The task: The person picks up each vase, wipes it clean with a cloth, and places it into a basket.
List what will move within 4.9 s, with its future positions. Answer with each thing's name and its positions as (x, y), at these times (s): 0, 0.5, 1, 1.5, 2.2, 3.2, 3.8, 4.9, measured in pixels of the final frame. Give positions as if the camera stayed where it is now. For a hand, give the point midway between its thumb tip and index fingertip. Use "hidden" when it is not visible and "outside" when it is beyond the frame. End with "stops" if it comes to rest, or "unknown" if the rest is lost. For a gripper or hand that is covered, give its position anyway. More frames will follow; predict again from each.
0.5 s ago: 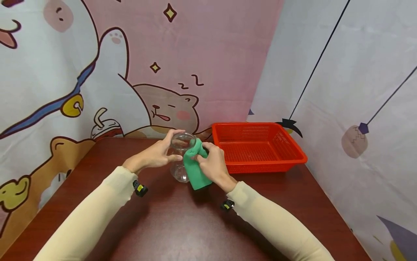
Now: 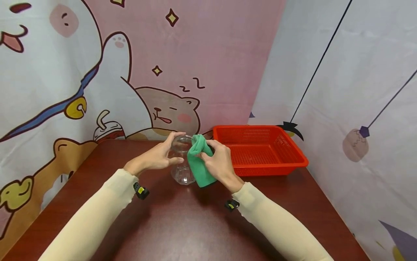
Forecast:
green cloth: (200, 161) (207, 163) (213, 166) (213, 168) (210, 168) (197, 171) (199, 183) (202, 190)
right hand: (204, 147) (210, 149) (216, 152) (217, 154) (213, 154) (200, 160) (202, 172) (203, 182)

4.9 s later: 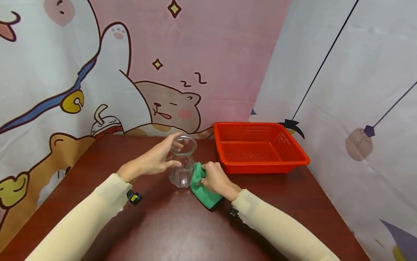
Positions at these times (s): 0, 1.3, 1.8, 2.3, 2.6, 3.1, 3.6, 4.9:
green cloth: (203, 188) (198, 163) (198, 163) (197, 166) (197, 172) (200, 179) (201, 185) (201, 186)
right hand: (204, 180) (200, 147) (198, 150) (197, 157) (199, 164) (199, 174) (202, 179) (198, 173)

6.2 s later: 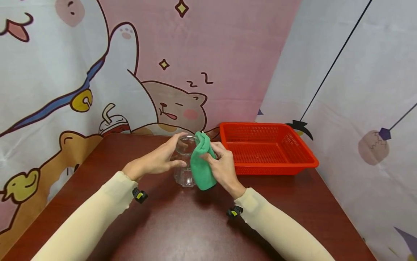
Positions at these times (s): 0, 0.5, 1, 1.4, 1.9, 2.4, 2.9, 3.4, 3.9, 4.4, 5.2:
green cloth: (203, 162) (202, 162) (201, 166) (203, 173) (206, 180) (208, 186) (209, 186) (209, 186) (207, 182) (205, 170) (207, 161)
right hand: (205, 146) (205, 147) (204, 159) (205, 162) (207, 173) (215, 177) (214, 178) (209, 178) (208, 168) (205, 156) (208, 146)

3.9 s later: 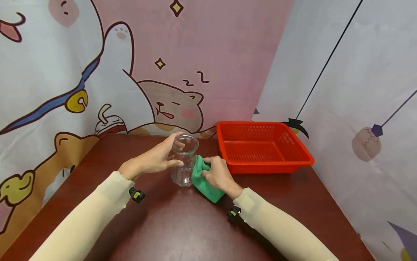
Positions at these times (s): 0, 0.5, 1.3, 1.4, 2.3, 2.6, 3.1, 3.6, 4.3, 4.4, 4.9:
green cloth: (205, 181) (202, 169) (204, 160) (204, 160) (202, 161) (200, 166) (202, 172) (203, 178) (205, 184) stops
right hand: (205, 167) (202, 155) (205, 145) (205, 145) (203, 152) (203, 158) (206, 163) (209, 170) (210, 178) (209, 179) (204, 178)

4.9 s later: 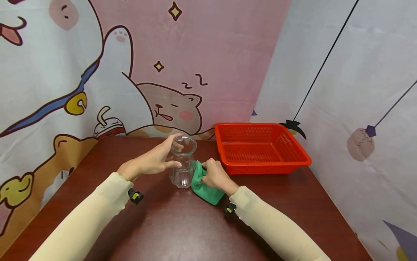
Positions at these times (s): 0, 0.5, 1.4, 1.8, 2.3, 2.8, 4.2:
green cloth: (204, 185) (202, 179) (199, 162) (199, 160) (199, 161) (199, 161) (204, 185)
right hand: (203, 179) (202, 165) (199, 149) (200, 148) (198, 150) (199, 149) (208, 178)

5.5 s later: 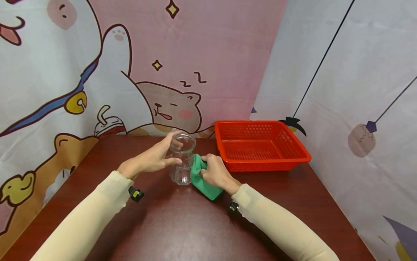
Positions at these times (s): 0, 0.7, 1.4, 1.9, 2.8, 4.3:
green cloth: (203, 180) (200, 165) (202, 159) (200, 160) (201, 177) (203, 179)
right hand: (204, 168) (199, 150) (201, 147) (200, 147) (199, 166) (202, 168)

